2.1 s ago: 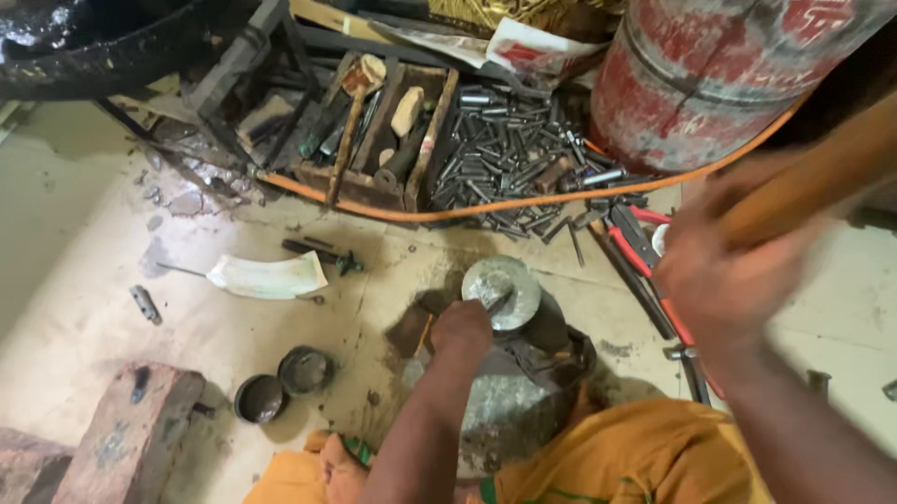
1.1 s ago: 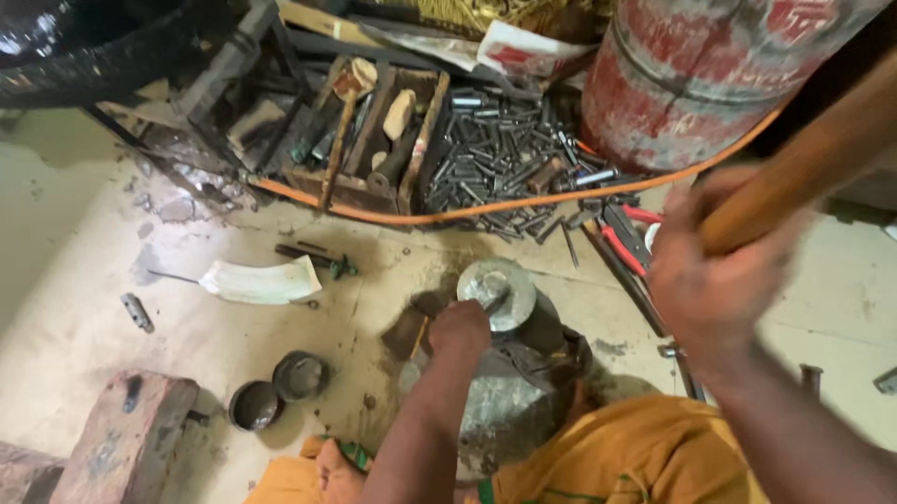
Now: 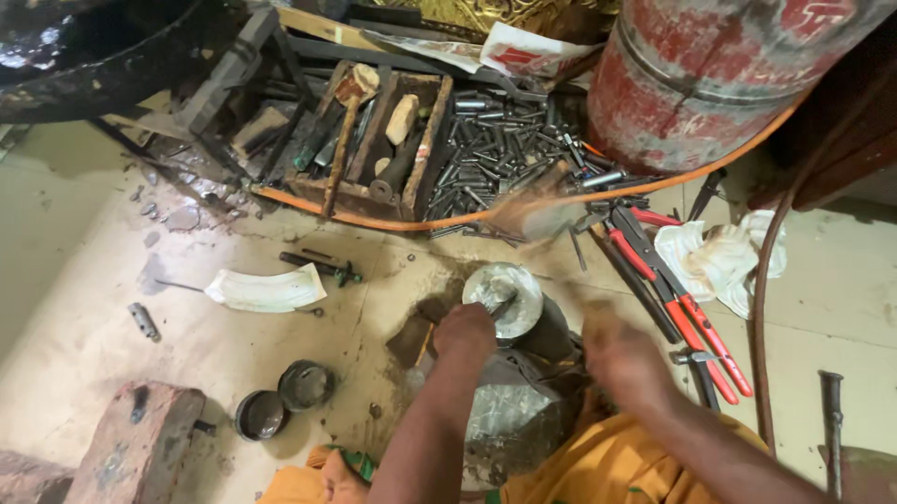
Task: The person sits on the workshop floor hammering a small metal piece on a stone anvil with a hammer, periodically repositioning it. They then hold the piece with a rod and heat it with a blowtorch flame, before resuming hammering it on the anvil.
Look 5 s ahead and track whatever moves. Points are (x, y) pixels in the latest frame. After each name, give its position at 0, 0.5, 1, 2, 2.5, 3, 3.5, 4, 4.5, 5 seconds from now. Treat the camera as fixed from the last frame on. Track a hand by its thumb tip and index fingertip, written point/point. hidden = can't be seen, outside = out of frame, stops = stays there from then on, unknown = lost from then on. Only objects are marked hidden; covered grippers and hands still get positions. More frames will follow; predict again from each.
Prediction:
wooden-handled hammer: (568, 273) (600, 254) (614, 236) (847, 167) (846, 193) (842, 171) (845, 163) (629, 307) (809, 324) (509, 258)
blue-handled pliers: (495, 315) (496, 315) (497, 317) (498, 324) (500, 323) (499, 325) (498, 324) (488, 336) (447, 367) (411, 386)
small flat metal piece: (500, 290) (500, 289) (502, 292) (506, 294) (505, 295) (503, 298) (504, 299) (500, 302) (457, 325) (421, 341)
left hand: (479, 327)/(476, 322) (478, 324)/(475, 324) (480, 326)/(477, 325) (480, 331)/(478, 332) (483, 332)/(480, 331) (482, 334)/(479, 334) (482, 336)/(478, 334) (479, 354)/(477, 357) (445, 389)/(429, 378) (416, 397)/(397, 393)
right hand: (591, 322)/(600, 301) (632, 304)/(629, 274) (615, 307)/(625, 309) (666, 304)/(683, 295) (683, 304)/(696, 285) (684, 287)/(689, 278) (679, 291)/(702, 281) (617, 375)/(626, 362) (780, 321)/(750, 297) (490, 296)/(505, 312)

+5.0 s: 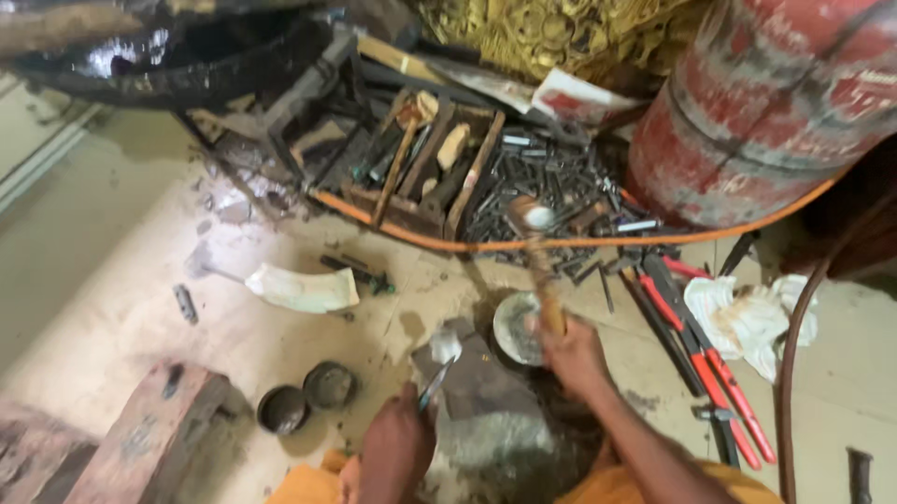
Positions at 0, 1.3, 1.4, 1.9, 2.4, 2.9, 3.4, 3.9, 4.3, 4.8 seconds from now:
wooden-handled hammer: (544, 273) (597, 396) (597, 397) (605, 397) (584, 392) stops
blue-handled pliers: (432, 388) (511, 313) (511, 313) (489, 330) (484, 362) (486, 357) (479, 368) (489, 352) stops
small flat metal piece: (446, 346) (538, 338) stops
left hand: (435, 398)/(416, 393) (490, 311)/(492, 280) (493, 308)/(494, 277) (479, 332)/(463, 309) (473, 392)/(466, 381) (478, 386)/(470, 379) (493, 381)/(486, 399) (474, 379)/(470, 371) (486, 378)/(506, 338) (494, 394)/(486, 382)
right hand: (522, 306)/(534, 325) (588, 433)/(602, 445) (588, 434)/(600, 445) (598, 410)/(602, 436) (574, 411)/(584, 436) stops

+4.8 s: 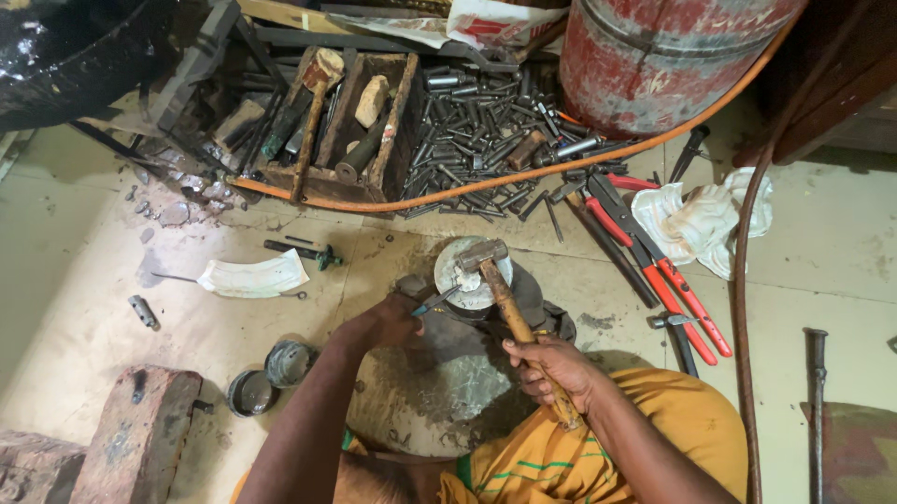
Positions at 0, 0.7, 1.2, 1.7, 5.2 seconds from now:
wooden-handled hammer: (516, 322) (514, 322) (513, 324) (518, 313) (498, 275)
blue-handled pliers: (428, 304) (447, 313) (450, 311) (457, 300) (457, 281)
small flat metal piece: (468, 279) (468, 279) (469, 280) (459, 271) (451, 261)
left hand: (431, 339)/(425, 329) (437, 343)/(435, 340) (439, 339)/(433, 339) (441, 313)/(437, 300) (443, 294)/(447, 295)
right hand: (506, 342)/(519, 362) (501, 340)/(515, 361) (496, 339)/(508, 361) (501, 333)/(505, 331) (505, 266)/(514, 282)

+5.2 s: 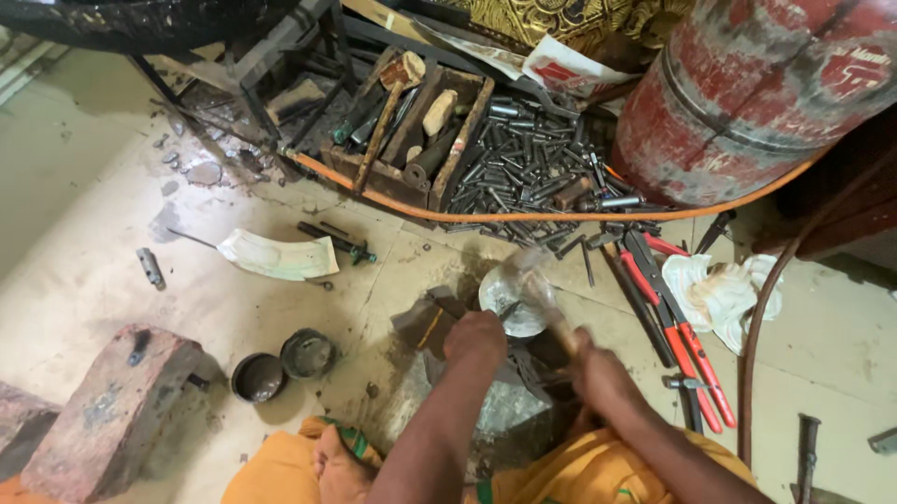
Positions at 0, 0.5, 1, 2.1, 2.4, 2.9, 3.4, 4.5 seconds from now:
wooden-handled hammer: (555, 322) (563, 320) (571, 310) (671, 234) (591, 290) (560, 325) (568, 307) (598, 279)
right hand: (567, 316)/(567, 331) (566, 351)/(573, 328) (576, 351)/(582, 322) (653, 303)/(660, 295) (605, 343)/(608, 330) (589, 342)/(594, 320) (601, 331)/(608, 313) (592, 333)/(604, 324)

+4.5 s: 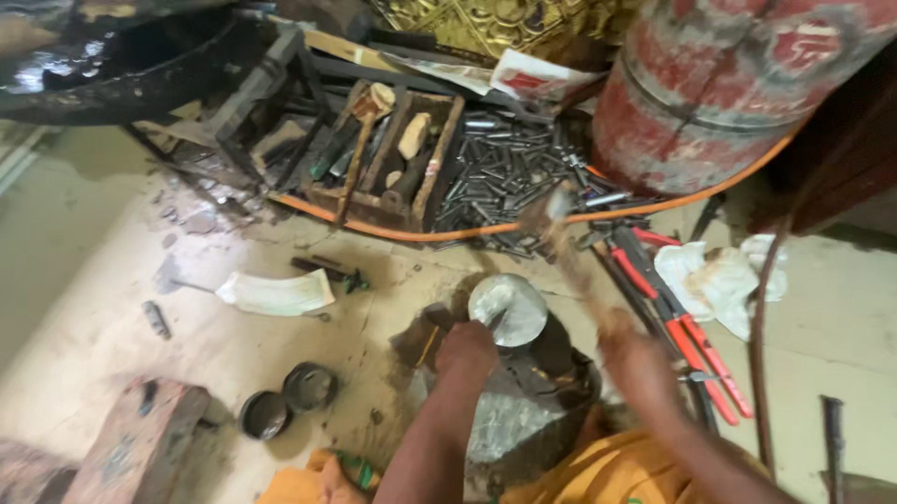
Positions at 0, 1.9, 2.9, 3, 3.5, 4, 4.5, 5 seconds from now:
wooden-handled hammer: (586, 280) (553, 337) (583, 303) (583, 312) (594, 301) (575, 305) (614, 321) (592, 337)
blue-handled pliers: (492, 322) (494, 322) (493, 325) (492, 328) (491, 328) (491, 328) (485, 367) (463, 409)
small flat metal piece: (495, 300) (495, 304) (503, 301) (502, 301) (499, 301) (498, 301) (484, 312) (457, 346)
left hand: (484, 336)/(481, 337) (479, 342)/(478, 335) (478, 345)/(476, 343) (478, 349)/(474, 346) (477, 344)/(474, 343) (478, 347)/(474, 346) (504, 393)/(500, 398) (498, 425)/(498, 430)
right hand: (587, 336)/(598, 325) (582, 360)/(587, 338) (592, 350)/(608, 329) (586, 358)/(606, 339) (602, 359)/(616, 346) (591, 363)/(605, 349) (613, 372)/(609, 370) (599, 374)/(599, 371)

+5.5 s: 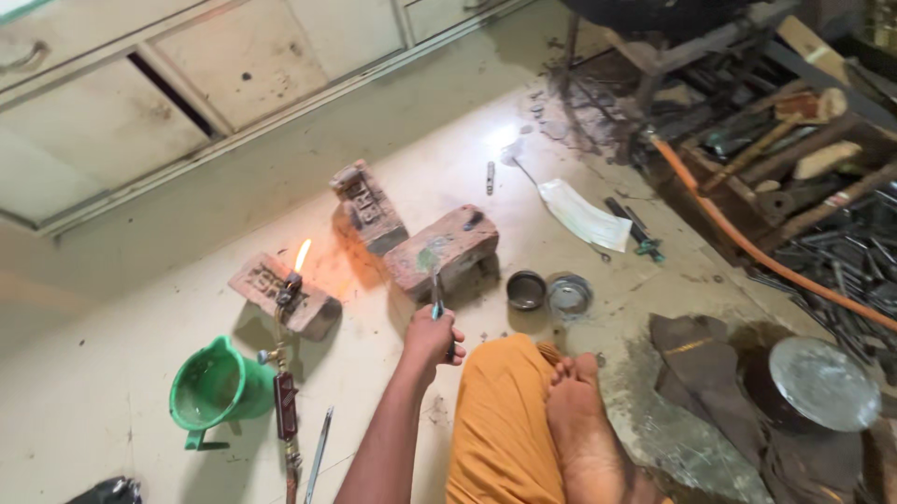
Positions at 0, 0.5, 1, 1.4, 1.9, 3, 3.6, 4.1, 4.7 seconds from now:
blue-handled pliers: (436, 298) (439, 292) (411, 360) (411, 360) hidden hidden hidden hidden hidden
gas blowtorch: (283, 371) (283, 371) (283, 371) (278, 355) (417, 323) (435, 305) stops
left hand: (451, 307)/(455, 312) (453, 280)/(457, 287) (393, 356)/(361, 336) (288, 377)/(269, 376) (390, 369)/(386, 354) (421, 290)/(420, 318) (419, 288)/(424, 314) (420, 290)/(426, 313) (436, 292)/(420, 305)
right hand: (595, 355)/(579, 360) (576, 338)/(560, 347) (572, 340)/(560, 349) (687, 341)/(693, 341) (374, 405)/(393, 341) (399, 393)/(409, 358) (403, 397)/(411, 356) (400, 399)/(412, 356) (403, 384)/(410, 348)

